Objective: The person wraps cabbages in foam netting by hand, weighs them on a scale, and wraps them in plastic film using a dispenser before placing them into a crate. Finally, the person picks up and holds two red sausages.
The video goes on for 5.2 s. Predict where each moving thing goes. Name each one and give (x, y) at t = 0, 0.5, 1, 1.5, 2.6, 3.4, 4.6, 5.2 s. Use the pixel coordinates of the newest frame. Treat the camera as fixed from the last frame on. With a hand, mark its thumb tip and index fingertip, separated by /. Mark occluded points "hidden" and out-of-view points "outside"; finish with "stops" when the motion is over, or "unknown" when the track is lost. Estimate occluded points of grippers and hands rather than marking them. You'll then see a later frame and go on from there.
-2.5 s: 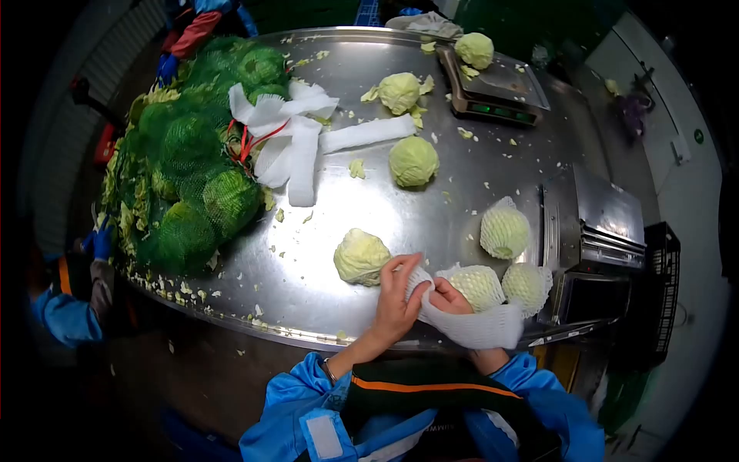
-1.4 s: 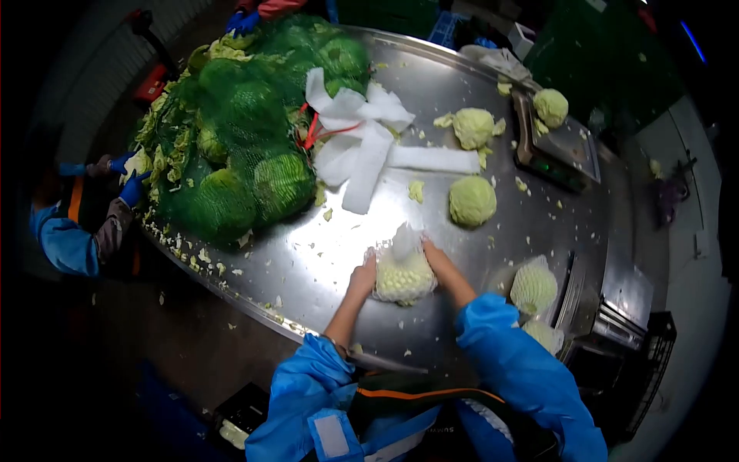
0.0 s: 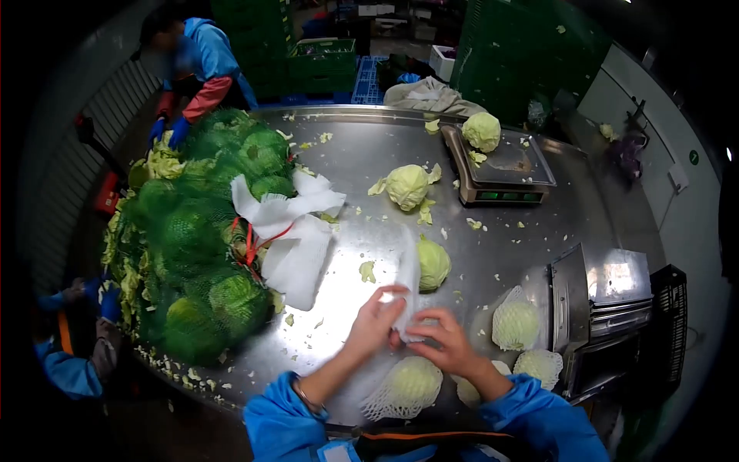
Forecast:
pale green cabbage: (428, 264) (428, 264) (428, 264) (428, 264) (423, 315) (424, 328) stops
white foam net sleeve: (406, 283) (455, 388) (483, 366) (442, 387) (423, 304) (425, 330) stops
white foam net sleeve: hidden hidden (353, 287) (310, 364) (310, 364) (310, 364) (375, 392) (464, 357)
left hand: (402, 302)/(405, 291) (472, 352)/(458, 331) (324, 289)/(297, 269) (409, 333)/(411, 336) (393, 276)/(406, 294) (404, 333)/(392, 294) (365, 337)/(351, 305) (436, 322)/(435, 315)
right hand: (418, 340)/(417, 326) (474, 361)/(470, 351) (505, 302)/(492, 307) (459, 365)/(443, 361) (447, 272)/(441, 288) (454, 303)/(453, 289) (375, 350)/(367, 332) (472, 299)/(465, 301)

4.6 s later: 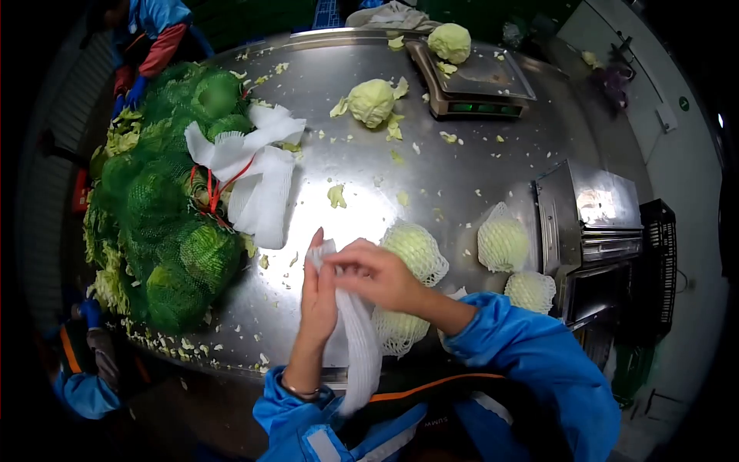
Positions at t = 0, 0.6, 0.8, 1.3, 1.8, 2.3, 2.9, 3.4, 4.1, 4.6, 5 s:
pale green cabbage: (372, 102) (372, 102) (372, 102) (372, 102) (375, 103) (355, 250) (434, 248) (436, 167) (479, 199) stops
pale green cabbage: (449, 43) (449, 43) (449, 43) (449, 43) (449, 43) (449, 43) (449, 43) (449, 43) (444, 50) (420, 100) (341, 290)
white foam net sleeve: (356, 329) (448, 282) (466, 283) (444, 223) (370, 90) (347, 242) (431, 254) (436, 166) (477, 199) stops
white foam net sleeve: hidden hidden hidden hidden hidden hidden hidden hidden (271, 190) (271, 190) (261, 207)
left hand: (331, 268)/(313, 233) (410, 242)/(408, 233) (410, 237)/(413, 232) (356, 182)/(375, 186) (342, 88)/(345, 107) (313, 227)/(342, 207) (319, 328)/(333, 272) (435, 171)/(408, 137) (439, 134)/(433, 112) (414, 96)/(394, 81) (323, 294)/(314, 276)
right hand: (342, 281)/(331, 261) (450, 213)/(443, 216) (436, 209)/(431, 216) (447, 210)/(433, 218) (383, 68)/(387, 78) (336, 176)/(332, 195) (418, 261)/(388, 251) (472, 33)/(478, 24) (445, 48)/(464, 26) (444, 110)/(442, 67) (291, 218)/(265, 219)

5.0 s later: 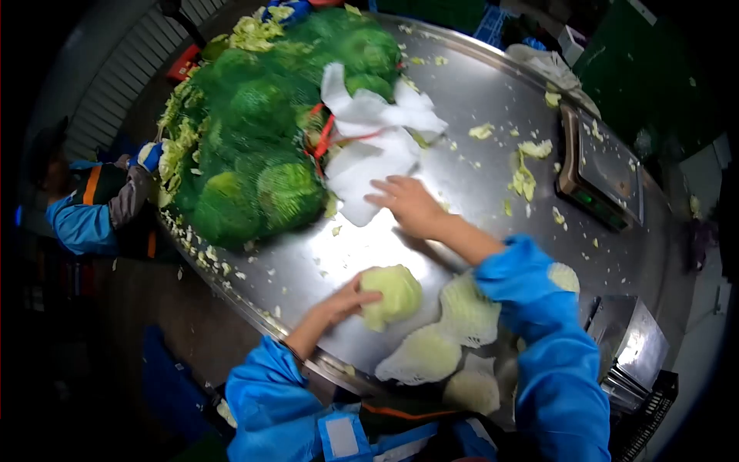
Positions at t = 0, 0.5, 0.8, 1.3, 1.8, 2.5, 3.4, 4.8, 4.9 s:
pale green cabbage: (389, 296) (403, 282) (403, 282) (403, 282) (408, 287) (382, 390) (403, 432) (656, 382) (656, 367)
white foam net sleeve: (369, 182) (511, 345) (460, 423) (378, 408) (396, 285) (358, 401) (401, 442) (657, 383) (656, 368)
left hand: (380, 297)/(378, 272) (390, 316)/(394, 284) (398, 383)/(405, 377) (342, 346)/(361, 348) (363, 286)/(372, 296) (271, 450)/(256, 431) outside (654, 410)/(676, 370) (648, 392)/(670, 364)
right hand: (395, 212)/(371, 198) (410, 281)/(406, 277) (444, 380)/(433, 374) (389, 426)/(384, 407) (412, 259)/(423, 274) (365, 403)/(364, 358) (439, 447)/(412, 420) (669, 399)/(671, 385) (670, 381)/(671, 368)

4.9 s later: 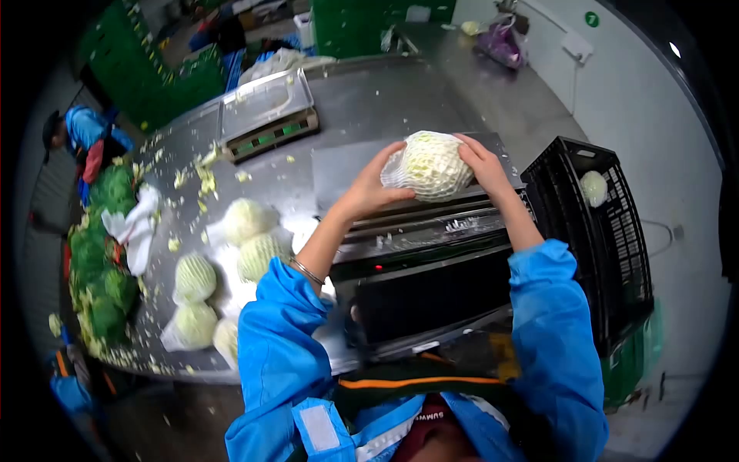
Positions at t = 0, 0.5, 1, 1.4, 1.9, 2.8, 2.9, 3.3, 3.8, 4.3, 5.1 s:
pale green cabbage: (434, 165) (441, 168) (434, 156) (445, 138) (426, 169) (452, 167) (452, 167) (452, 167) (457, 164) (460, 296) (468, 353)
white foam net sleeve: (428, 165) (435, 170) (429, 157) (439, 136) (427, 169) (452, 167) (452, 167) (452, 167) (459, 164) (461, 295) (468, 352)
clear plastic film sheet: hidden hidden hidden (453, 224) (453, 224) (449, 229) (455, 229) (460, 121) (459, 159) (457, 294) (470, 350)
left hand: (411, 196)/(399, 141) (447, 189)/(411, 146) (426, 177)/(404, 146) (386, 234)/(369, 235) (432, 150)/(412, 141) (392, 236)/(376, 242) (393, 234)/(387, 246) (387, 96)/(396, 95) (454, 184)/(437, 124) (413, 307)/(438, 316) (455, 338)/(455, 333)
right hand: (462, 148)/(455, 141) (475, 161)/(466, 145) (479, 161)/(471, 145) (505, 205)/(516, 209) (461, 107)/(449, 110) (498, 214)/(507, 216) (508, 215)/(513, 220) (526, 99)/(519, 101) (476, 144)/(454, 147) (499, 259)/(493, 258) (474, 335)/(464, 332)

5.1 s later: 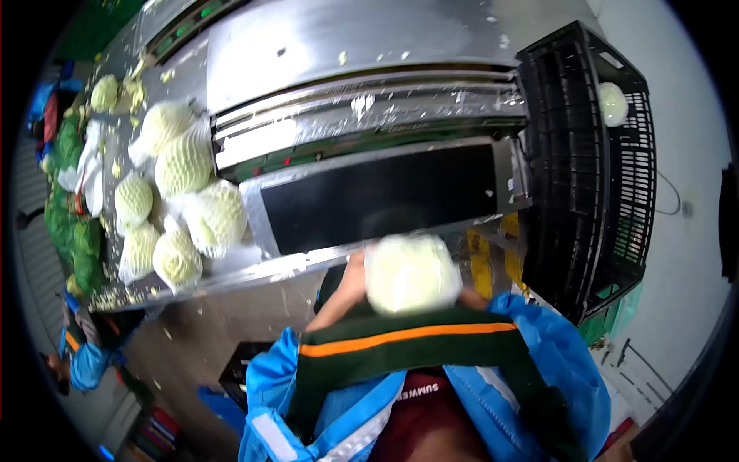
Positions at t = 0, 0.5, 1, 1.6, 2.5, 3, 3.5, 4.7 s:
pale green cabbage: (410, 275) (652, 175) (579, 96) (584, 96) (592, 98) stops
cabbage in white foam net: (215, 216) (215, 216) (215, 216) (215, 216) (226, 78) (366, 20) (362, 16) (355, 21)
white foam net sleeve: (410, 275) (654, 175) (579, 95) (584, 96) (592, 98) stops
clear plastic film sheet: (410, 275) (658, 177) (580, 95) (585, 96) (592, 98) stops
left hand: (389, 259)/(393, 250) (622, 242)/(625, 185) (307, 187)/(299, 172) (222, 268)/(208, 283) (130, 94)/(167, 66) outside (335, 17)/outside (300, 126)/(278, 137)
right hand: (416, 258)/(406, 249) (692, 206)/(671, 157) (604, 111)/(592, 110) (633, 18)/(630, 9) (188, 53)/(213, 25) outside outside/(410, 15) (465, 100)/(486, 103)

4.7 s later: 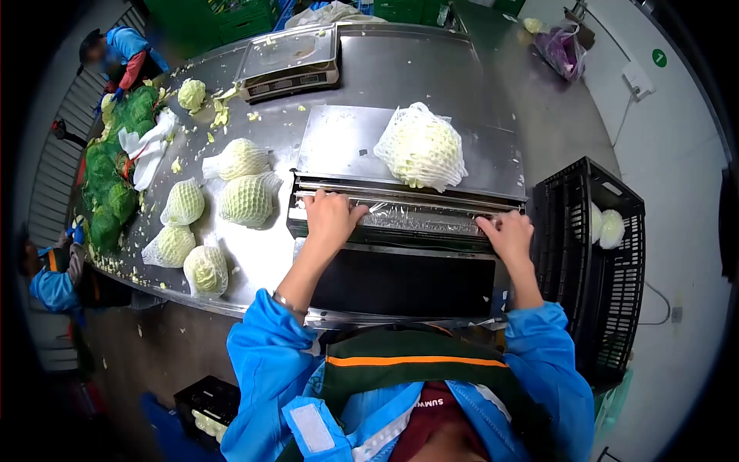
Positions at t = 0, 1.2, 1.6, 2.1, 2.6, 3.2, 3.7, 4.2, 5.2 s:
cabbage in white foam net: (421, 149) (430, 233) (411, 299) (396, 346) (349, 316) (279, 63) (292, 43) (296, 54) (639, 229)
clear plastic film sheet: (418, 218) (432, 236) (411, 298) (394, 346) (355, 315) (282, 63) (292, 43) (296, 54) (639, 229)
left hand: (364, 212)/(345, 214) (397, 245)/(395, 206) (344, 316)/(350, 320) (351, 330)/(356, 330) (296, 266)/(309, 271) (239, 65)/(240, 63) (200, 57)/(202, 61) (263, 47)/(265, 43) (562, 346)/(566, 347)
right hand: (481, 222)/(496, 227) (455, 252)/(443, 228) (472, 318)/(463, 321) (435, 329)/(423, 336) (348, 288)/(352, 266) (260, 42)/(264, 58) (338, 3)/(346, 9) (273, 26)/(270, 38) (660, 237)/(646, 224)

